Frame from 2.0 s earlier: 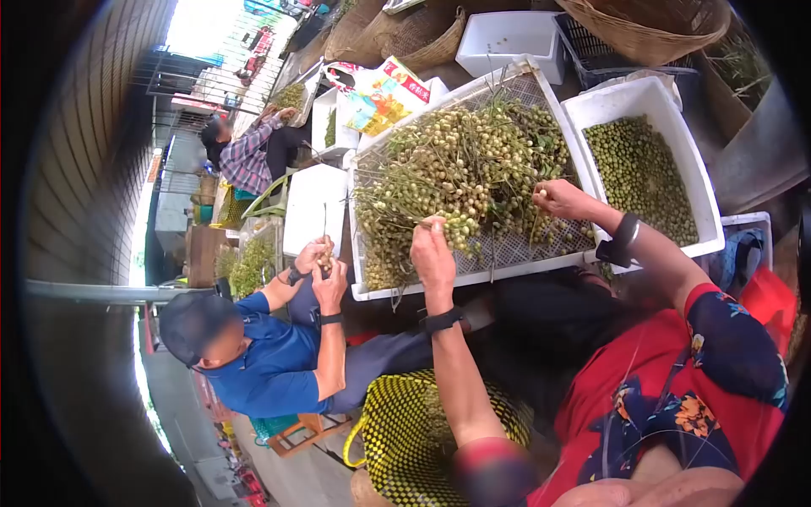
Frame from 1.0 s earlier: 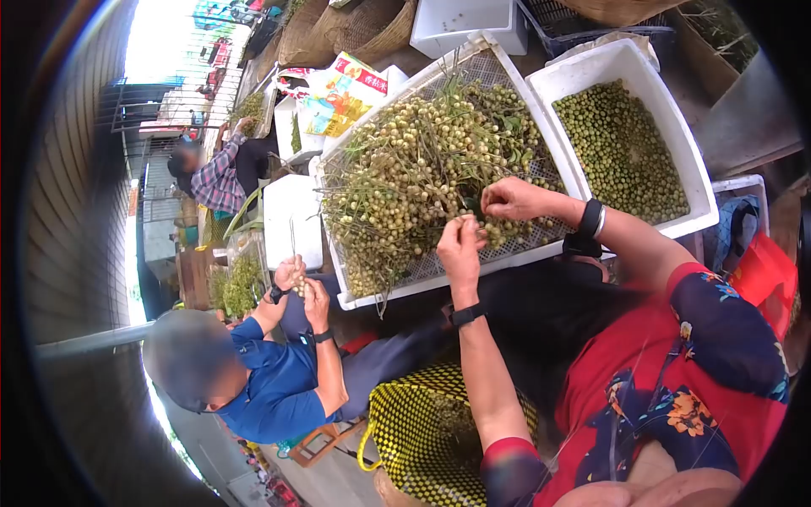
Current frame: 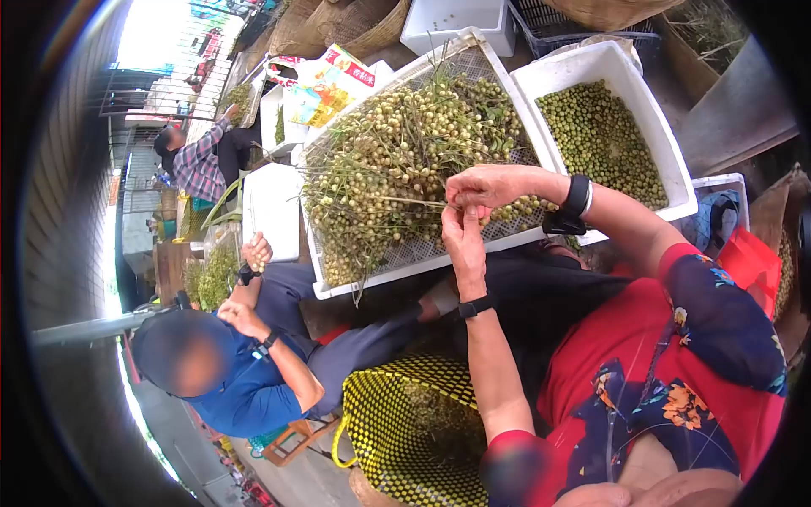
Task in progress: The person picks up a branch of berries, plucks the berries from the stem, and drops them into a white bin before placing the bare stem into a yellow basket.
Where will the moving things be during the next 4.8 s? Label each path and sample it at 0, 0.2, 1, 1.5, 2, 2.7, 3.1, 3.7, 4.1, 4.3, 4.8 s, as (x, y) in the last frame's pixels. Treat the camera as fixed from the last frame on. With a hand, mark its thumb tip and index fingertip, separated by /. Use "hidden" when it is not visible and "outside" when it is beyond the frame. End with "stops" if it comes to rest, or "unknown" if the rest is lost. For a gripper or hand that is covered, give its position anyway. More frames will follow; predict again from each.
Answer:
long-stemmed berry branch: (456, 207) (465, 220) (458, 209) (505, 184) (538, 163) (541, 163) (533, 158) (536, 163) (540, 167) (537, 169) (530, 177)
left hand: (471, 205)/(470, 202) (465, 216)/(469, 212) (448, 207)/(453, 200) (484, 180)/(488, 175) (521, 156)/(525, 153) (531, 153)/(533, 151) (535, 154)/(535, 152) (520, 155)/(523, 151) (513, 156)/(516, 152) (511, 161)/(512, 156) (508, 172)/(509, 168)
right hand: (457, 205)/(456, 206) (477, 201)/(468, 197) (501, 192)/(491, 190) (550, 173)/(548, 170) (574, 158)/(575, 166) (585, 143)/(582, 149) (565, 180)/(565, 163) (597, 146)/(592, 145) (598, 149)/(573, 164) (594, 172)/(570, 161) (589, 159)/(576, 157)

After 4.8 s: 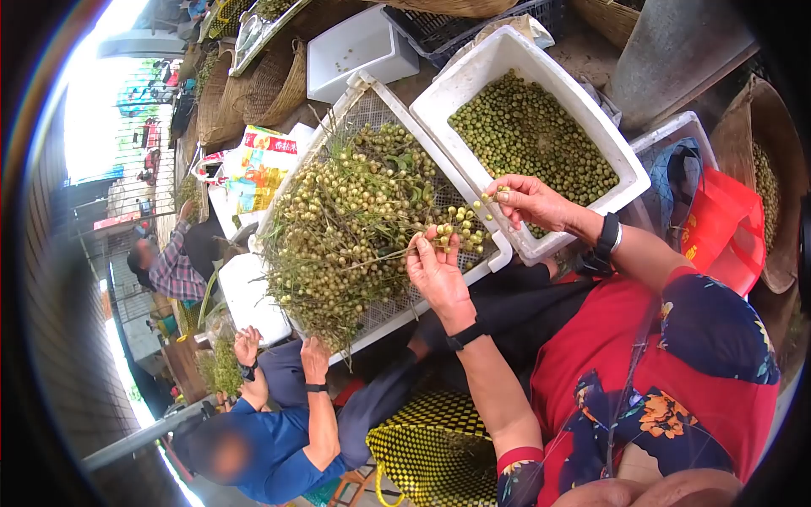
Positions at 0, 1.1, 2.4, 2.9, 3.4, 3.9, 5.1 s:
long-stemmed berry branch: (444, 238) (442, 240) (374, 338) (377, 336) (384, 322) (383, 314) (482, 204)
left hand: (421, 240)/(423, 234) (428, 244)/(428, 236) (358, 345)/(360, 340) (365, 344)/(364, 337) (374, 327)/(371, 320) (372, 321)/(370, 314) (482, 196)/(487, 192)
right hand: (500, 195)/(487, 197) (520, 195)/(513, 198) (413, 263)/(408, 255) (407, 312)/(420, 320) (419, 294)/(420, 296) (504, 217)/(511, 207) (508, 171)/(511, 172)

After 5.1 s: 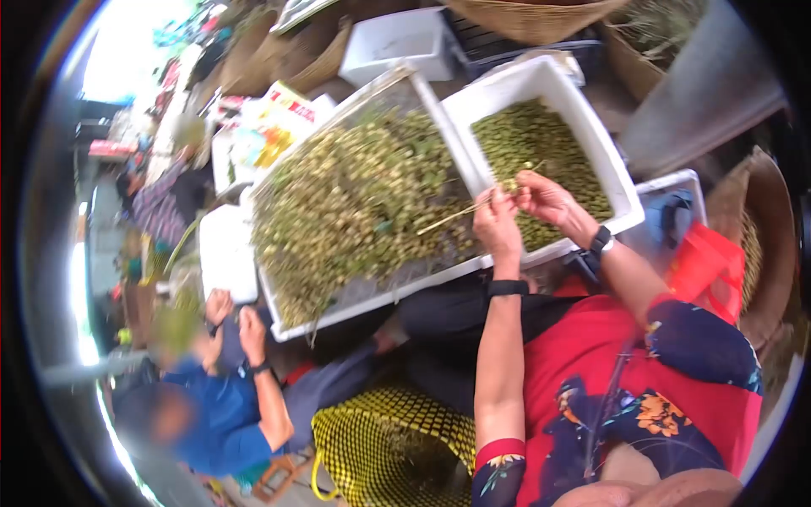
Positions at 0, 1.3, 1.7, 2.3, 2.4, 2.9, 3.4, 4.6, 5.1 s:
long-stemmed berry branch: (492, 198) (471, 206) (477, 203) (481, 208) (486, 207) (418, 275) (370, 371) hidden hidden
forked berry branch: hidden hidden hidden hidden hidden hidden hidden (338, 242) (366, 257)
left hand: (495, 188)/(499, 187) (481, 198)/(482, 196) (480, 196)/(486, 194) (496, 198)/(496, 195) (499, 200)/(498, 198) (429, 255)/(430, 249) (390, 375)/(378, 381) (367, 252)/(317, 243) (356, 258)/(360, 253)
right hand: (521, 174)/(524, 177) (536, 164)/(535, 165) (534, 191)/(520, 192) (523, 197)/(524, 184) (514, 203)/(513, 190) (527, 186)/(526, 188) (424, 237)/(414, 227) (339, 209)/(336, 205) (396, 192)/(398, 200)

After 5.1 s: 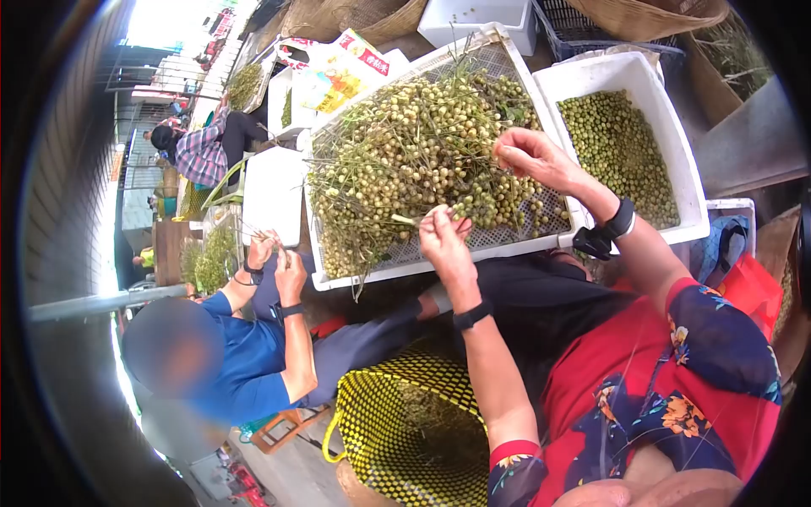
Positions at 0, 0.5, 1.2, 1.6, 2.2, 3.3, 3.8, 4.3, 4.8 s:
forked berry branch: (450, 213) (489, 201) (605, 184) (614, 176) (578, 180) (557, 186) stops
left hand: (439, 212)/(443, 207) (451, 192)/(459, 185) (607, 174)/(611, 176) (620, 175)/(617, 173) (564, 161)/(572, 163) (539, 174)/(549, 173) stops
right hand: (501, 149)/(500, 158) (539, 134)/(520, 149) (609, 188)/(603, 179) (617, 178)/(620, 170) (619, 181)/(608, 163) (607, 155)/(607, 143) (601, 166)/(597, 163) (607, 159)/(602, 157) (602, 165)/(588, 168)

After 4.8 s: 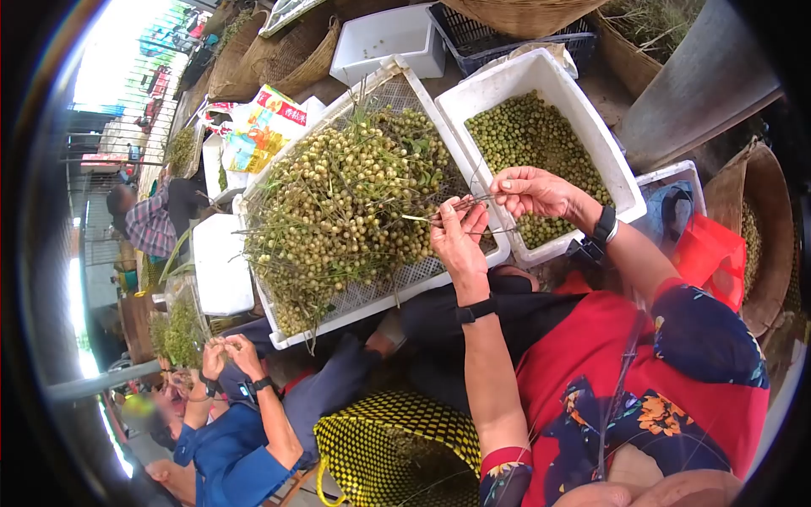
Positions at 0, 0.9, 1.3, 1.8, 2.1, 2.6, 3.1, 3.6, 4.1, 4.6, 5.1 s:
forked berry branch: (461, 210) (445, 214) (447, 214) (437, 199) (412, 221) (432, 247) (394, 326) (372, 369) hidden hidden hidden
short berry branch: hidden hidden hidden hidden hidden hidden hidden hidden hidden (393, 228) (366, 269)
left hand: (442, 204)/(456, 199) (412, 210)/(427, 200) (422, 203)/(439, 196) (405, 183)/(427, 178) (383, 213)/(405, 205) (396, 245)/(421, 233) (373, 326)/(399, 313) (380, 370)/(382, 373) (383, 316)/(377, 311) (407, 230)/(405, 226) (356, 265)/(370, 261)
right hand: (505, 181)/(491, 187) (529, 216)/(506, 204) (507, 243)/(499, 256) (539, 206)/(553, 201) (561, 188)/(554, 176) (475, 245)/(458, 241) (472, 273)/(474, 272) (530, 178)/(531, 175) (524, 181)/(525, 179) stops

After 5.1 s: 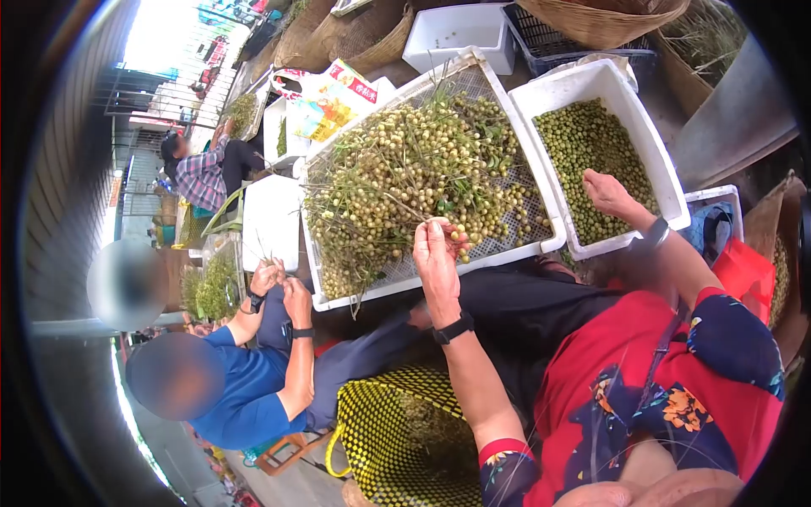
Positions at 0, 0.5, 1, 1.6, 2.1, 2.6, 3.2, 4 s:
short berry branch: (438, 228) (469, 237) (463, 245) (433, 259) (448, 235) (489, 222) (522, 198) (545, 194)
left hand: (431, 223)/(443, 222) (449, 217)/(471, 239) (431, 223)/(450, 232) (394, 254)/(414, 250) (431, 229)/(450, 215) (484, 211)/(494, 204) (519, 191)/(532, 190) (545, 185)/(555, 187)
right hand: (586, 180)/(587, 177) (526, 192)/(506, 206) (502, 221)/(487, 241) (497, 192)/(496, 196) (480, 242)/(477, 229) (510, 213)/(505, 215) (554, 182)/(553, 186) (564, 190)/(559, 186)

